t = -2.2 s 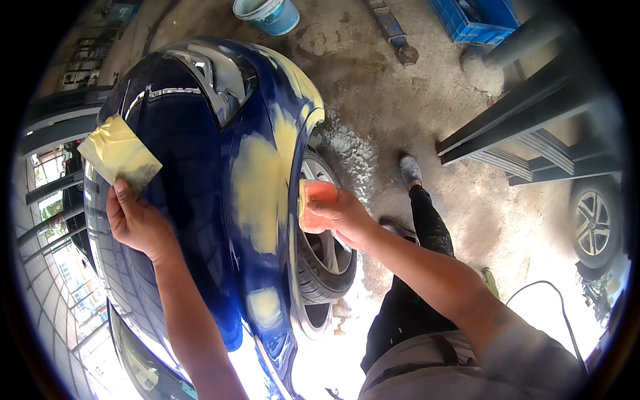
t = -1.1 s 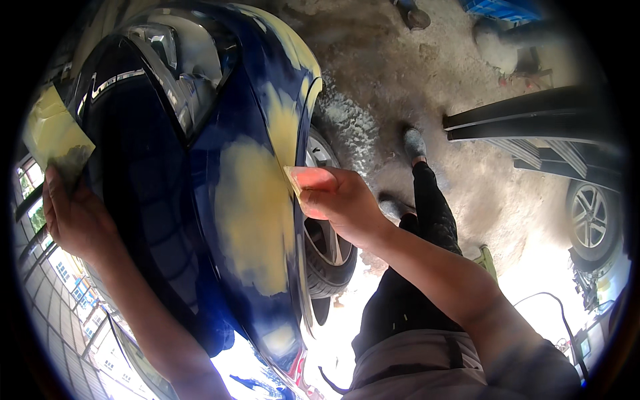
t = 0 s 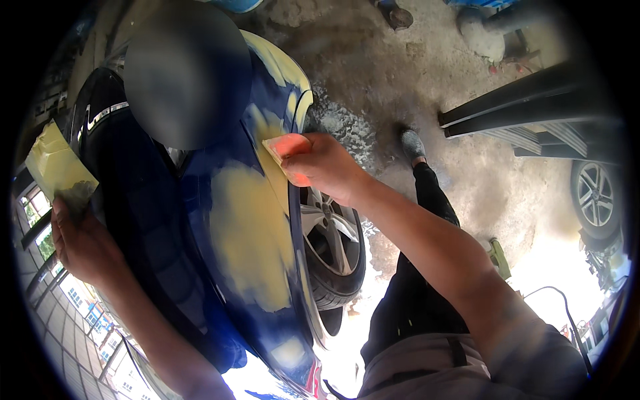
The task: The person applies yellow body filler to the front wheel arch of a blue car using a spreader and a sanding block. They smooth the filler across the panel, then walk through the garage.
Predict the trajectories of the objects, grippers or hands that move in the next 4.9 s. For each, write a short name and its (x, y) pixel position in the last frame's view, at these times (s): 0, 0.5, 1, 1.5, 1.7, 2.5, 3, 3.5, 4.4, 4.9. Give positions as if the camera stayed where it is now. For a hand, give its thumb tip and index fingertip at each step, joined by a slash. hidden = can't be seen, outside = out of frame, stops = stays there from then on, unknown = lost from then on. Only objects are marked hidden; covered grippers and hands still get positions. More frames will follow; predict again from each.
orange plastic spreader: (288, 155) (290, 182) (292, 198) (288, 194) (301, 133) (295, 180) (303, 209) (394, 234) outside outside
metal sheet loaded with yellow filler: (60, 168) (63, 170) (64, 167) (63, 168) (64, 171) (65, 168) (63, 168) (64, 210) outside outside
left hand: (59, 205)/(57, 192) (60, 208)/(58, 194) (60, 202)/(59, 191) (62, 205)/(60, 195) (62, 208)/(61, 196) (58, 204)/(61, 193) (59, 202)/(56, 193) (72, 242)/(79, 233) outside (363, 376)/(364, 368)
right hand: (287, 164)/(282, 161) (298, 189)/(281, 182) (296, 197)/(280, 189) (289, 195)/(274, 184) (298, 151)/(290, 141) (293, 190)/(296, 185) (321, 219)/(324, 220) (388, 248)/(383, 212) outside outside

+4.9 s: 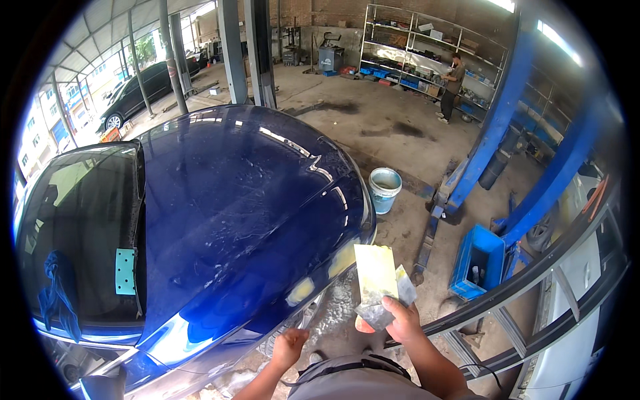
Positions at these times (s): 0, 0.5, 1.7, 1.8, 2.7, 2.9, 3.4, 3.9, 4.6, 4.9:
orange plastic spreader: (365, 325) (420, 313) (442, 310) (440, 310) hidden hidden hidden hidden hidden hidden
metal sheet loaded with yellow filler: (377, 278) (428, 279) (442, 278) (439, 279) (409, 275) (409, 277) (410, 282) (408, 283) (408, 286) (402, 288)
bare gray metal scraper sheet: (404, 287) (448, 281) (459, 276) (456, 276) (427, 277) (426, 279) (427, 285) (425, 285) (427, 288) (421, 291)
black smartphone: hidden hidden (326, 391) (305, 381) (233, 247) stops
left hand: (303, 341)/(302, 341) (330, 381)/(332, 372) outside (279, 390)/(280, 386) (245, 263)/(255, 260) (242, 260)/(254, 258) (253, 257)/(255, 257) (251, 261)/(253, 258) (227, 269)/(251, 260) (226, 270)/(248, 259)
right hand: (383, 301)/(381, 283) (438, 290)/(427, 284) (454, 288)/(439, 286) (452, 288)/(438, 287) (423, 285)/(407, 292) (421, 286)/(405, 293) (421, 295)/(405, 298) (421, 292)/(405, 294) (417, 299)/(404, 295) (411, 301)/(400, 294)

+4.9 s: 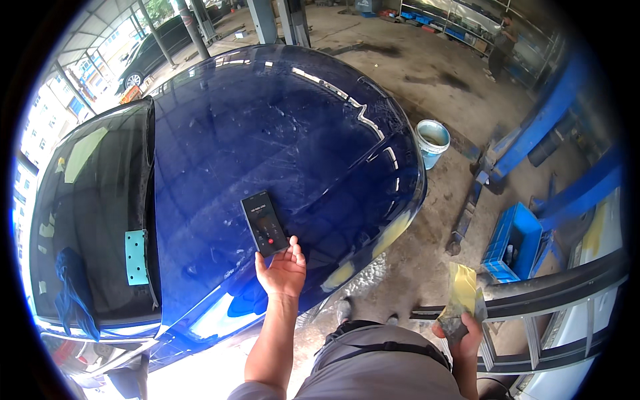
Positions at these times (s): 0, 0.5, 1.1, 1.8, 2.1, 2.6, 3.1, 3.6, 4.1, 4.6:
orange plastic spreader: hidden hidden hidden (419, 287) (421, 277) (422, 262) (423, 250) (460, 238) (437, 234) (436, 245)
metal sheet loaded with yellow filler: (460, 297) (451, 300) (444, 301) (423, 262) (412, 266) (433, 274) (439, 235) (436, 215) (439, 222) (434, 189)
bare gray metal scraper sheet: (479, 305) (471, 309) (465, 314) (441, 280) (426, 290) (425, 264) (425, 218) (421, 201) (426, 203) (424, 178)
black smartphone: (264, 223) (264, 222) (331, 170) stops
left hand: (256, 252)/(283, 238) (254, 251)/(284, 238) (316, 189)/(345, 183) (416, 273)/(419, 266) (410, 264)/(410, 259) (420, 266)/(420, 268) (424, 231)/(424, 228) (420, 215)/(420, 212) (424, 221)/(428, 218) (423, 194)/(422, 191)
right hand: (466, 315)/(455, 302) (458, 319)/(454, 302) (451, 319)/(448, 300) (431, 279)/(423, 273) (420, 287)/(413, 286) (431, 267)/(418, 267) (429, 253)/(422, 251) (452, 238)/(456, 235) (434, 242)/(439, 234) (438, 246)/(438, 239)

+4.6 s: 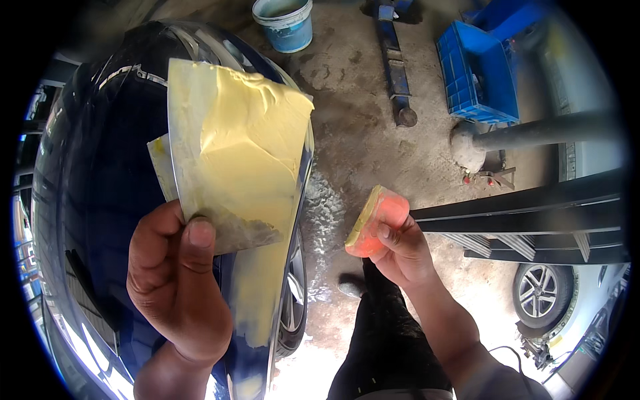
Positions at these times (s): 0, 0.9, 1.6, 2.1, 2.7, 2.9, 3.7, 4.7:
orange plastic spreader: (378, 222) (321, 176) (315, 180) (299, 236) (318, 171) (312, 181) (315, 173) (309, 164)
metal sheet loaded with yellow filler: (237, 150) (231, 153) (238, 150) (253, 153) (237, 152) (243, 151) (227, 156) (240, 151)
left hand: (199, 230)/(198, 211) (184, 224)/(193, 193) (193, 218)/(198, 185) (207, 216)/(212, 185) (192, 219)/(193, 183) (197, 215)/(198, 181) (185, 219)/(188, 183) (193, 216)/(198, 185)
right hand: (384, 229)/(375, 198) (312, 187)/(312, 174) (307, 190)/(305, 176) (294, 243)/(287, 235) (311, 184)/(310, 171) (306, 195)/(301, 185) (314, 188)/(310, 177) (307, 182)/(305, 174)

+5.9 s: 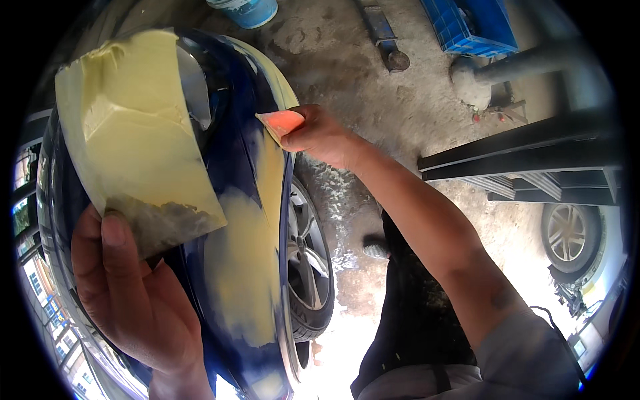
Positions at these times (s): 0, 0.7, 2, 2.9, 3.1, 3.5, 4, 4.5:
orange plastic spreader: (280, 124) (289, 240) (270, 138) (269, 199) (276, 211) (289, 182) (294, 217) (294, 244)
metal sheet loaded with yellow filler: (138, 140) (140, 146) (140, 137) (150, 144) (135, 156) (136, 147) (146, 148) (140, 155)
left hand: (105, 233)/(114, 196) (106, 232)/(115, 190) (104, 231)/(113, 191) (106, 225)/(121, 194) (101, 228)/(112, 196) (101, 239)/(104, 197) (102, 228)/(112, 188) (97, 221)/(114, 185)
right hand: (282, 146)/(274, 134) (300, 240)/(279, 230) (273, 155)/(275, 150) (286, 213)/(267, 213) (295, 225)/(281, 220) (275, 180)/(268, 170) (279, 220)/(277, 213) (294, 256)/(307, 265)

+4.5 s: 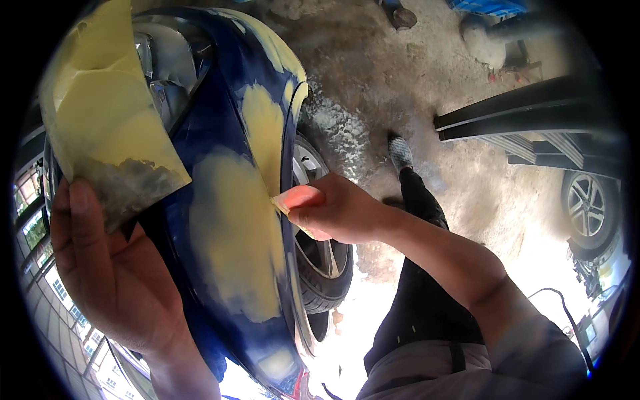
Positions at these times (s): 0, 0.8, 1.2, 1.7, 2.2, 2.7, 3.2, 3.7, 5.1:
orange plastic spreader: (299, 205) (303, 93) (274, 76) (299, 101) (283, 108) (276, 78) (286, 119) (296, 91) (364, 167)
metal sheet loaded with yellow filler: (110, 120) (108, 121) (106, 121) (95, 133) (113, 122) (99, 126) (90, 136) (89, 136) (63, 248)
left hand: (68, 194)/(89, 157) (71, 203)/(83, 166) (70, 201)/(84, 165) (72, 211)/(81, 179) (74, 202)/(86, 172) (67, 208)/(82, 174) (70, 213)/(79, 180) (63, 211)/(69, 179) (93, 239)/(80, 238)
right hand: (299, 217)/(315, 227) (293, 102)/(290, 90) (279, 89)/(266, 80) (301, 112)/(288, 102) (290, 126)/(273, 114) (286, 92)/(270, 81) (294, 135)/(280, 124) (288, 101)/(284, 89) (361, 173)/(355, 169)

